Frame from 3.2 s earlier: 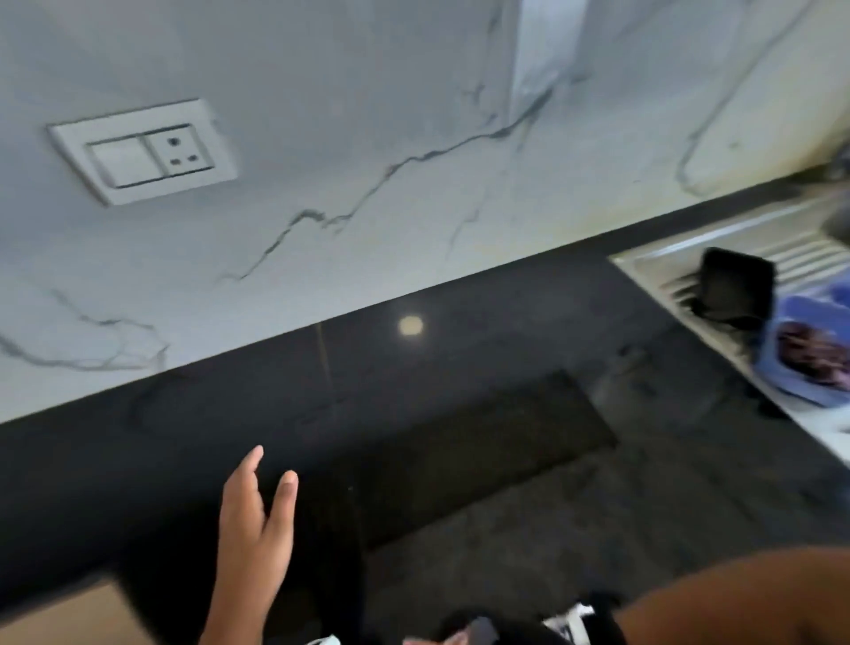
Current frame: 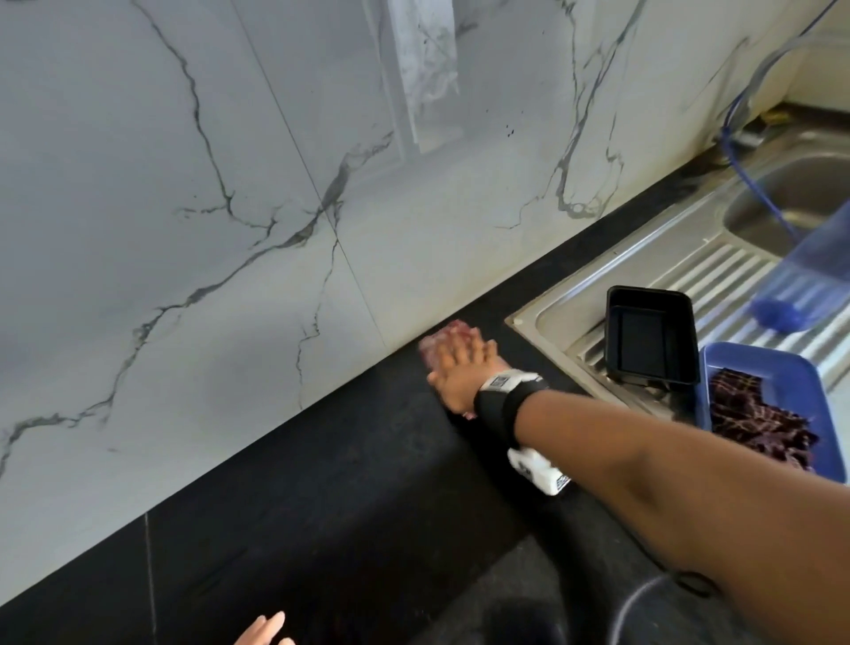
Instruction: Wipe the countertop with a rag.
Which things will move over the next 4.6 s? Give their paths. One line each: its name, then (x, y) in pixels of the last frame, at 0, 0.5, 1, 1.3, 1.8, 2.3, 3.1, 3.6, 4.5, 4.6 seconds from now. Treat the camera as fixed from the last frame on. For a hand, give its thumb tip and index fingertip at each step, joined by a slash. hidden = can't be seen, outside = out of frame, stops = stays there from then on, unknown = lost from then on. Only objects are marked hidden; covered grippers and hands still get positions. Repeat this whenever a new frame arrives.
red and white checked rag: hidden hidden hidden (409, 556) (527, 436) (522, 340) (377, 623) (538, 374) outside outside

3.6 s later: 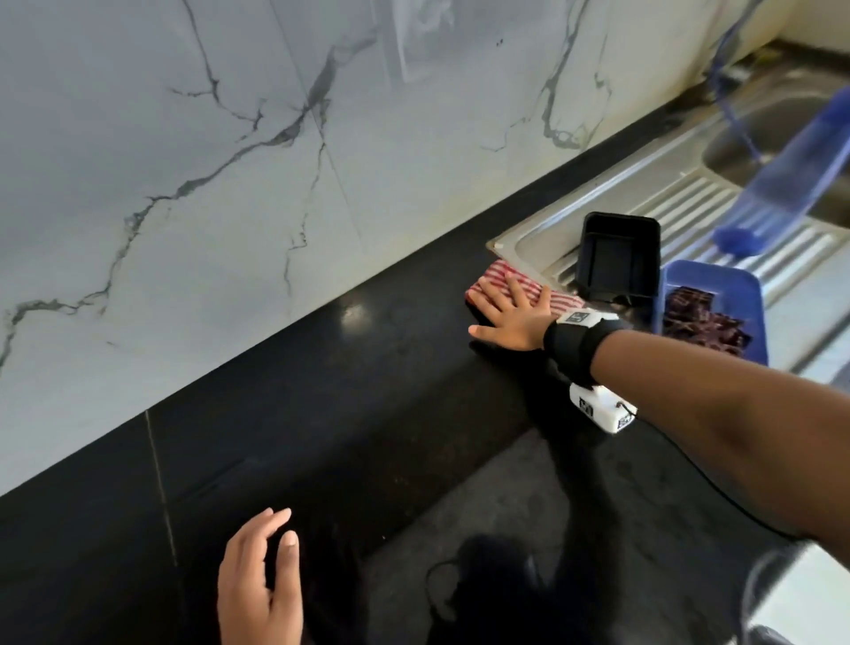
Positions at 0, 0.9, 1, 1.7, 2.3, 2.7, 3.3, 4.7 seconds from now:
red and white checked rag: (515, 289) (752, 495) (748, 496) (837, 572) outside (796, 528) (775, 487) (646, 234)
left hand: (300, 544)/(306, 514) (570, 545)/(562, 507) (607, 550)/(597, 519) (806, 531)/(751, 469) (826, 538)/(785, 548) (740, 486)/(746, 506) (717, 451)/(705, 426) (669, 281)/(640, 247)
right hand: (471, 336)/(472, 301) (728, 526)/(684, 493) (716, 500)/(684, 441) (839, 502)/(821, 484) (840, 485)/(798, 444) (816, 504)/(760, 465) (828, 548)/(798, 414) (647, 202)/(634, 192)

